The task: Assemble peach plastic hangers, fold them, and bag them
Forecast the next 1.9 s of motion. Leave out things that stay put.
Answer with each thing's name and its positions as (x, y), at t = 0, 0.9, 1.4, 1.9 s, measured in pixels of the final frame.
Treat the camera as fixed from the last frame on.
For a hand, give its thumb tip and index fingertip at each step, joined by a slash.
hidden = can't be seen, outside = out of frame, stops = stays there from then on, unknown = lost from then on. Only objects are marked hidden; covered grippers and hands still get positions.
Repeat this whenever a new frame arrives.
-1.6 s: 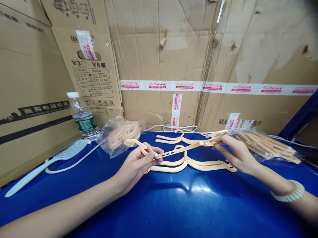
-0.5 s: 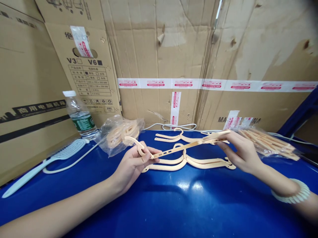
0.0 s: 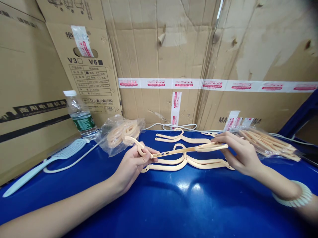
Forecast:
peach plastic hanger: (196, 148) (192, 135) (201, 130) (190, 158)
left hand: (157, 151)/(155, 154) (156, 151)/(149, 152) (162, 159)/(156, 163) (171, 207)/(189, 214)
right hand: (220, 145)/(213, 144) (213, 151)/(209, 146) (217, 150)/(215, 151) (218, 174)/(222, 173)

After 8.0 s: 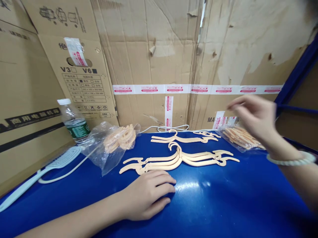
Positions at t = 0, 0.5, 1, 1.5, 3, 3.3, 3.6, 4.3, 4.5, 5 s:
peach plastic hanger: (175, 139) (175, 139) (175, 139) (175, 139) (177, 139) (176, 137) (177, 137) (181, 130) (182, 134) (182, 139)
peach hanger end piece: (201, 133) (201, 133) (206, 133) (194, 133) (143, 150) (134, 145) (130, 143) (132, 142) (133, 144) (135, 145)
left hand: (168, 200)/(177, 195) (169, 198)/(178, 194) (169, 200)/(178, 195) (169, 198)/(179, 185) (158, 157)/(152, 151) (151, 148)/(147, 144) (147, 143)/(144, 142) (144, 141)/(141, 145) (146, 143)/(142, 147) (149, 148)/(147, 150)
right hand: (227, 111)/(222, 109) (218, 134)/(215, 134) (218, 132)/(217, 132) (203, 130)/(205, 129) (200, 143)/(199, 145) (200, 141)/(201, 142) (200, 138)/(198, 138) (203, 135)/(203, 137) stops

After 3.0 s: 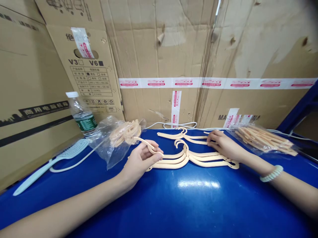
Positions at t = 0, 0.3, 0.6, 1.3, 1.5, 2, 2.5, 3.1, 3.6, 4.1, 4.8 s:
peach plastic hanger: (183, 136) (183, 135) (184, 135) (190, 127) (190, 132) (191, 137) (188, 143) (184, 132) (190, 129) (184, 146) (189, 166)
peach hanger end piece: (148, 146) (139, 140) (135, 138) (137, 138) (138, 139) (140, 141) (138, 140) (134, 140) (133, 141) (131, 179) (140, 164)
left hand: (164, 155)/(157, 148) (157, 145)/(152, 140) (152, 139)/(150, 138) (150, 137)/(146, 141) (151, 139)/(147, 143) (155, 145)/(152, 146) (154, 145)/(149, 145) (152, 141)/(145, 143) (154, 143)/(151, 142) (182, 214)/(186, 209) (179, 204)/(182, 200)
right hand: (209, 142)/(208, 144) (209, 140)/(211, 142) (210, 137)/(207, 137) (214, 134)/(214, 136) (214, 134)/(214, 137) (217, 134)/(214, 137) (216, 138)/(213, 141) (210, 145)/(205, 139) (209, 147)/(204, 144) (206, 160)/(209, 163) (219, 175)/(218, 177)

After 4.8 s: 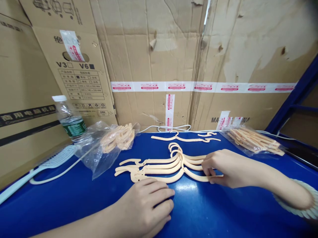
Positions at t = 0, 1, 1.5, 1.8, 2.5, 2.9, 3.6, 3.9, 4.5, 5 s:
peach plastic hanger: (182, 165) (183, 161) (184, 157) stops
peach plastic hanger: (181, 160) (181, 157) (183, 153) stops
peach plastic hanger: (180, 156) (180, 153) (181, 149) stops
peach plastic hanger: (183, 170) (184, 166) (186, 161) stops
peach hanger end piece: (131, 171) (134, 166) (137, 164) stops
left hand: (172, 212)/(175, 208) (171, 211)/(175, 175) (170, 205)/(173, 172) (169, 205)/(173, 172) (166, 210)/(181, 189) (165, 211)/(181, 189) (166, 211)/(182, 190) (166, 209)/(182, 190) unknown
right hand: (213, 178)/(212, 180) (187, 170)/(184, 152) (189, 165)/(185, 148) (189, 164)/(185, 148) (190, 164)/(185, 148) (190, 165)/(186, 149) (189, 164)/(186, 146) (217, 132)/(211, 129) (221, 136)/(214, 135) (216, 127)/(213, 125)

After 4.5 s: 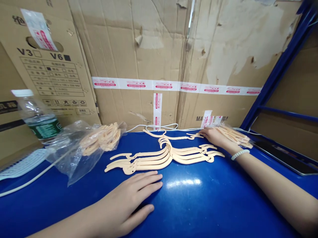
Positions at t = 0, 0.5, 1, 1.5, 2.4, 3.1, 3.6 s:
peach plastic hanger: (164, 136) (164, 136) (164, 136) (166, 136) (165, 138) (171, 132) (174, 134)
peach hanger end piece: (195, 136) (189, 128) (137, 170) (133, 164) (110, 143) (108, 147) (109, 148)
right hand: (204, 134)/(198, 134) (199, 125)/(197, 124) (166, 156)/(166, 157) (186, 142)/(183, 143) (190, 137)/(191, 139) (194, 133)/(192, 133) (193, 134)/(191, 134)

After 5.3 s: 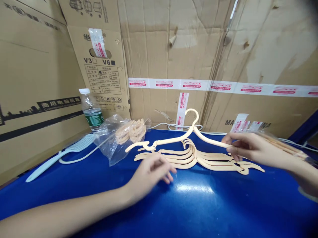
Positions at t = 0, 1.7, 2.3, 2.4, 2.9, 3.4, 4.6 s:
peach plastic hanger: (195, 159) (192, 143) stops
peach plastic hanger: (194, 155) (191, 141) stops
peach plastic hanger: (193, 151) (190, 138) stops
peach plastic hanger: (197, 162) (192, 146) stops
peach plastic hanger: (193, 128) (192, 149) stops
peach hanger end piece: (142, 145) (154, 147) (155, 144) stops
left hand: (170, 166)/(173, 171) (175, 182)/(179, 167) (173, 178)/(175, 162) (172, 177)/(174, 161) (170, 176)/(173, 161) (169, 176)/(176, 170) (170, 175)/(177, 169)
right hand: (225, 148)/(226, 150) (212, 154)/(209, 152) (212, 154)/(210, 151) (212, 156)/(209, 152) (211, 158)/(206, 152) (230, 175)/(210, 159) (217, 157)/(209, 152)

